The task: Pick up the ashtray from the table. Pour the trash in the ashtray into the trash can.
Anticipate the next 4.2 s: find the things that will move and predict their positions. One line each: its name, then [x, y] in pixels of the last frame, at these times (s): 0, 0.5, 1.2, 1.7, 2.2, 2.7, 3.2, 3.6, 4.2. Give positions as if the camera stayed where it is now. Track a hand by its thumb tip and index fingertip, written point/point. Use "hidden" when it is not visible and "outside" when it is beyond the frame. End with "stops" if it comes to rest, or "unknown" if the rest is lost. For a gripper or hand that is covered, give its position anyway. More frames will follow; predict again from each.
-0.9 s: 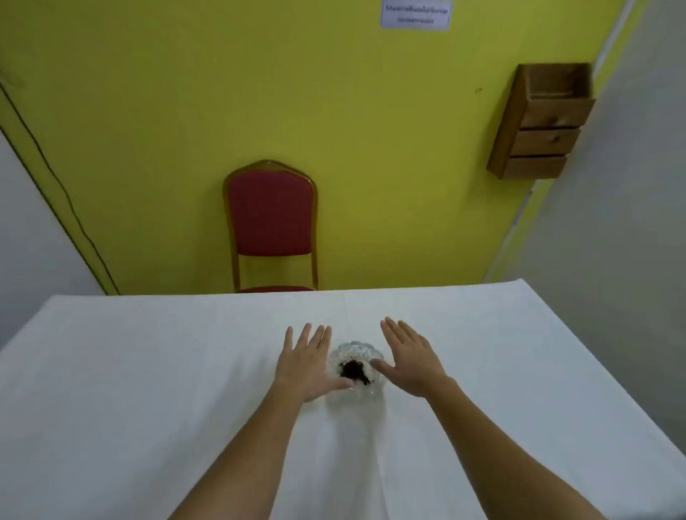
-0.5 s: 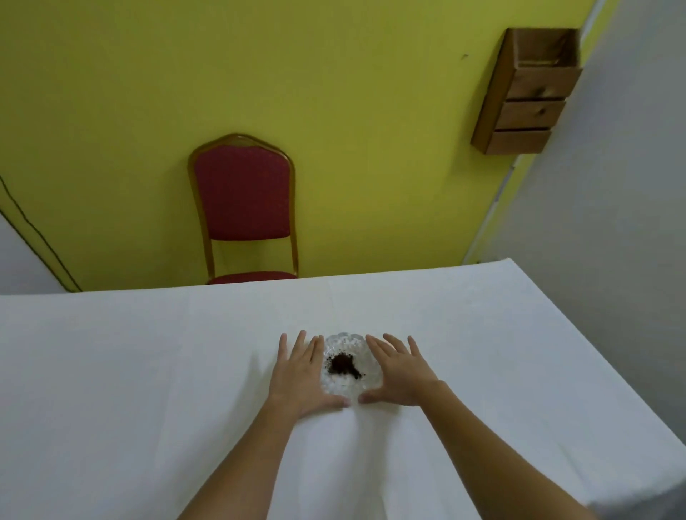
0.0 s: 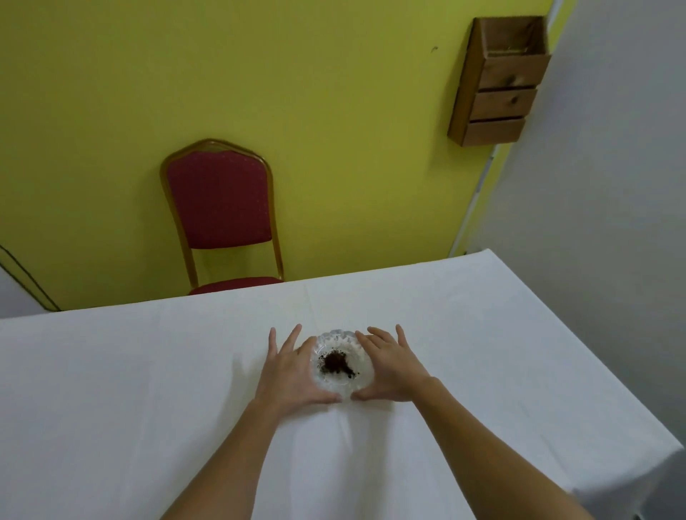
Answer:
clear glass ashtray: [341, 363] [574, 329] outside outside outside [597, 382] [572, 397] [569, 417] [588, 421]
left hand: [350, 395]/[316, 330] [569, 367]/[528, 281] outside outside outside/[667, 325] [552, 400]/[533, 374] [530, 409]/[510, 387] [531, 407]/[510, 386] [531, 409]/[514, 391]
right hand: [350, 392]/[357, 326] [572, 363]/[594, 286] outside outside outside [599, 376]/[599, 366] [580, 397]/[565, 381] [575, 416]/[564, 410] [590, 419]/[578, 417]

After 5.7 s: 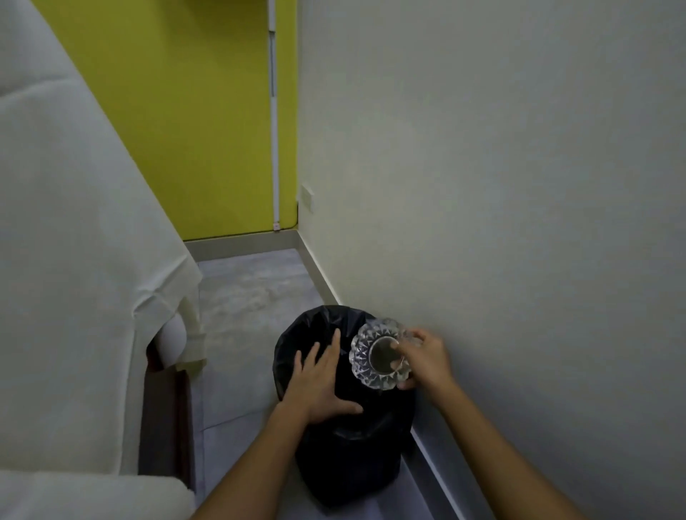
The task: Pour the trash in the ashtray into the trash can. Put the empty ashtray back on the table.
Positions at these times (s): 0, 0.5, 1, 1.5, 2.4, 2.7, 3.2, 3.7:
clear glass ashtray: [383, 354] [374, 316] outside hidden hidden hidden hidden hidden
left hand: [363, 402]/[334, 326] [382, 346]/[345, 293] [478, 40]/outside unknown
right hand: [391, 344]/[395, 335] [380, 328]/[387, 293] [506, 6]/outside unknown

